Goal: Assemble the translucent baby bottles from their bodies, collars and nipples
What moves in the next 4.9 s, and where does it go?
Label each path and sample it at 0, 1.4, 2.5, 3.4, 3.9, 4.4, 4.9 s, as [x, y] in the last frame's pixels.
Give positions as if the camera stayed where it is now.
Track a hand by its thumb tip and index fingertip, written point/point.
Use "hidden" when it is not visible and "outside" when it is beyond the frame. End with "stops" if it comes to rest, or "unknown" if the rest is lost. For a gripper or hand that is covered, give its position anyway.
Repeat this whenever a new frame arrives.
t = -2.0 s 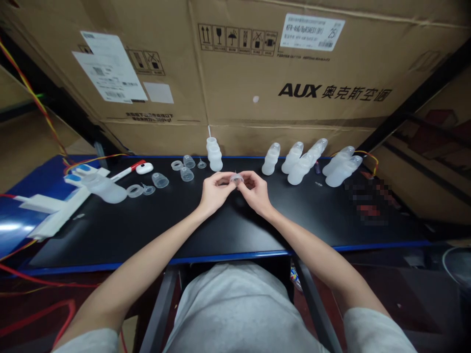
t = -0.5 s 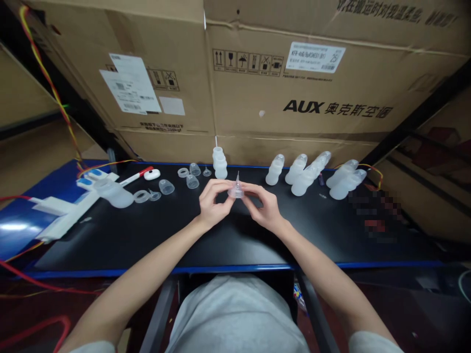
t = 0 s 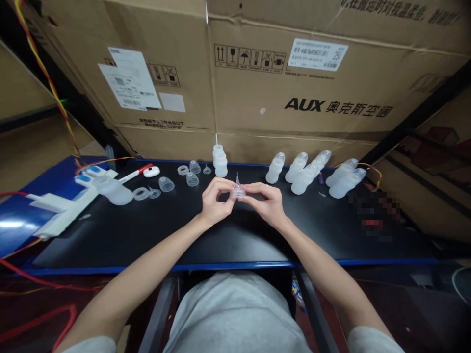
clear nipple with collar: [238, 191] [242, 184] [247, 185] stops
left hand: [239, 192]/[234, 192] [241, 190]/[237, 183] [238, 186]/[238, 188] [242, 194]/[243, 180] [241, 194]/[244, 184] [244, 194]/[245, 186] [236, 187]/[234, 170]
right hand: [239, 202]/[242, 192] [245, 190]/[244, 185] [249, 183]/[246, 180] [251, 179]/[245, 186] [247, 184]/[237, 193] [245, 186]/[238, 194] [243, 192]/[243, 183]

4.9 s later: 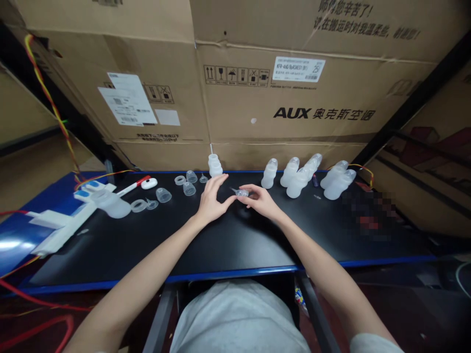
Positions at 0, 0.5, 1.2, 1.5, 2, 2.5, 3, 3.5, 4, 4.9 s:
clear nipple with collar: [242, 193] [250, 183] [250, 182] [248, 183] [248, 182] [243, 180] [250, 186] [252, 188] [260, 185] [258, 182]
translucent bottle body: [216, 171] [223, 174] [250, 194] [250, 196] [249, 193] [243, 191] [249, 199] [250, 200] [252, 199] [251, 195]
clear dome cap: [189, 189] [189, 189] [189, 189] [189, 189] [189, 189] [189, 189] [189, 189] [189, 189] [189, 189] [202, 185]
left hand: [231, 193]/[229, 177] [228, 192]/[225, 175] [246, 220]/[253, 204] [246, 222]/[252, 206] [246, 222]/[251, 206] [243, 216]/[248, 200] [246, 223]/[253, 208] [247, 224]/[254, 210] [249, 222]/[256, 209] [208, 182]/[203, 175]
right hand: [238, 198]/[239, 189] [246, 184]/[249, 178] [246, 185]/[249, 176] [245, 189]/[245, 179] [239, 194]/[247, 178] [247, 188]/[252, 171] [246, 189]/[256, 168] [249, 189]/[254, 164] [249, 183]/[259, 173] [251, 184]/[263, 168]

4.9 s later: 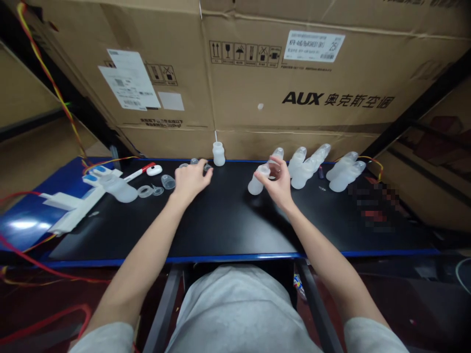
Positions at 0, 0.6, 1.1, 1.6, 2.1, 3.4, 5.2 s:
clear nipple with collar: [263, 172] [237, 184] [235, 184] [234, 184] [231, 173] [237, 178] [287, 164]
translucent bottle body: [257, 183] [236, 194] [235, 192] [238, 194] [250, 181] [234, 194] [281, 174]
clear dome cap: [208, 172] [218, 168] [231, 179] [234, 180] [224, 171] [237, 174] [289, 160]
left hand: [212, 171]/[207, 164] [220, 172]/[215, 161] [232, 185]/[232, 171] [236, 187]/[236, 176] [224, 171]/[224, 167] [232, 177]/[235, 171] [212, 172]/[210, 160]
right hand: [256, 173]/[268, 158] [232, 199]/[232, 183] [227, 205]/[228, 190] [228, 207]/[232, 190] [240, 188]/[247, 178] [237, 198]/[238, 189] [276, 183]/[285, 187]

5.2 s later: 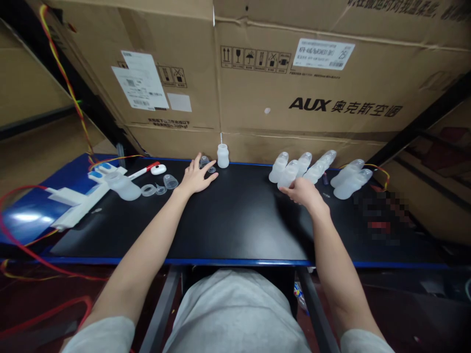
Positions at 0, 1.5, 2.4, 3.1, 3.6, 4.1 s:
clear nipple: [212, 170] [238, 188] [245, 192] [245, 198] stops
translucent collar ring: hidden hidden [243, 186] [244, 198] stops
left hand: [216, 173]/[214, 161] [235, 186]/[238, 186] [243, 193]/[242, 181] [246, 205]/[246, 192] [247, 202]/[249, 193] [247, 203]/[249, 197]
right hand: [280, 187]/[289, 192] [256, 191]/[259, 188] [242, 201]/[243, 182] [244, 197]/[243, 196] [246, 193]/[245, 195] [249, 194]/[246, 195]

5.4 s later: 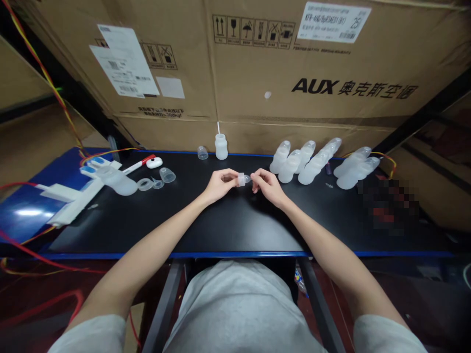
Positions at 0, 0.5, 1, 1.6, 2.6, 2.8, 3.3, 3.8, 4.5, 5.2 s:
clear nipple: [247, 179] [245, 174] [266, 168] [259, 162] [256, 163] [266, 167] [276, 163] [266, 163] [247, 168] [244, 167]
translucent collar ring: [241, 179] [242, 176] [264, 169] [259, 167] [254, 169] [262, 171] [270, 166] [264, 169] [246, 174] [244, 172]
translucent bottle body: [222, 147] [221, 145] [252, 177] [255, 180] [249, 184] [251, 183] [251, 175] [260, 183] [247, 186] [246, 184]
clear dome cap: [202, 153] [202, 153] [202, 153] [202, 153] [202, 153] [202, 153] [202, 153] [210, 153] [227, 154] [243, 169]
left hand: [244, 180]/[241, 178] [231, 163]/[227, 148] [252, 196]/[259, 187] [253, 202]/[260, 194] [253, 205]/[256, 194] [253, 198]/[260, 195] [248, 191]/[262, 187] [219, 160]/[213, 142] [226, 154]/[221, 144] [245, 176]/[243, 162]
right hand: [249, 174]/[255, 183] [250, 174]/[253, 180] [269, 162]/[265, 161] [257, 175]/[262, 150] [258, 175]/[260, 150] [261, 174]/[263, 148] [260, 168]/[271, 148] [254, 171]/[268, 153] [236, 193]/[241, 176] [234, 196]/[237, 176]

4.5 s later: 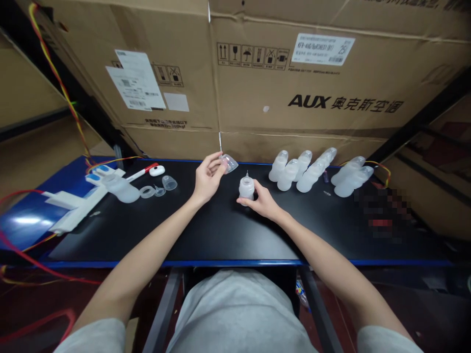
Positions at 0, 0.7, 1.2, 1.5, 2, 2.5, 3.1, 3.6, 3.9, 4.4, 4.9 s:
clear nipple: [247, 177] [248, 176] [235, 174] [233, 178] [234, 183] [229, 174] [252, 169] [263, 159] [269, 151] stops
translucent collar ring: [247, 183] [248, 181] [239, 178] [241, 180] [242, 185] [237, 177] [252, 174] [262, 165] [267, 156] stops
translucent bottle body: [247, 194] [249, 192] [249, 189] [258, 185] [258, 189] [252, 184] [249, 185] [258, 176] [263, 168] stops
clear dome cap: [228, 164] [245, 178] [233, 175] [230, 178] [232, 184] [227, 174] [252, 169] [263, 160] [269, 151] stops
translucent bottle body: [123, 189] [123, 189] [123, 189] [123, 189] [123, 189] [123, 189] [123, 189] [123, 189] [128, 179] [140, 179] [154, 179]
left hand: [227, 164]/[223, 154] [245, 185]/[243, 172] [235, 177]/[236, 169] [232, 186]/[233, 175] [236, 195]/[238, 180] [238, 184]/[235, 168] [235, 181]/[233, 169] [93, 152]/[87, 147] [99, 164]/[115, 162] unknown
right hand: [237, 202]/[241, 185] [235, 205]/[237, 184] [239, 199]/[243, 187] [247, 193]/[252, 180] [247, 197]/[249, 183] [241, 193]/[244, 178] [245, 188]/[250, 181] [256, 185]/[260, 192] [253, 189]/[256, 181] [255, 185]/[258, 174] [254, 188]/[256, 181]

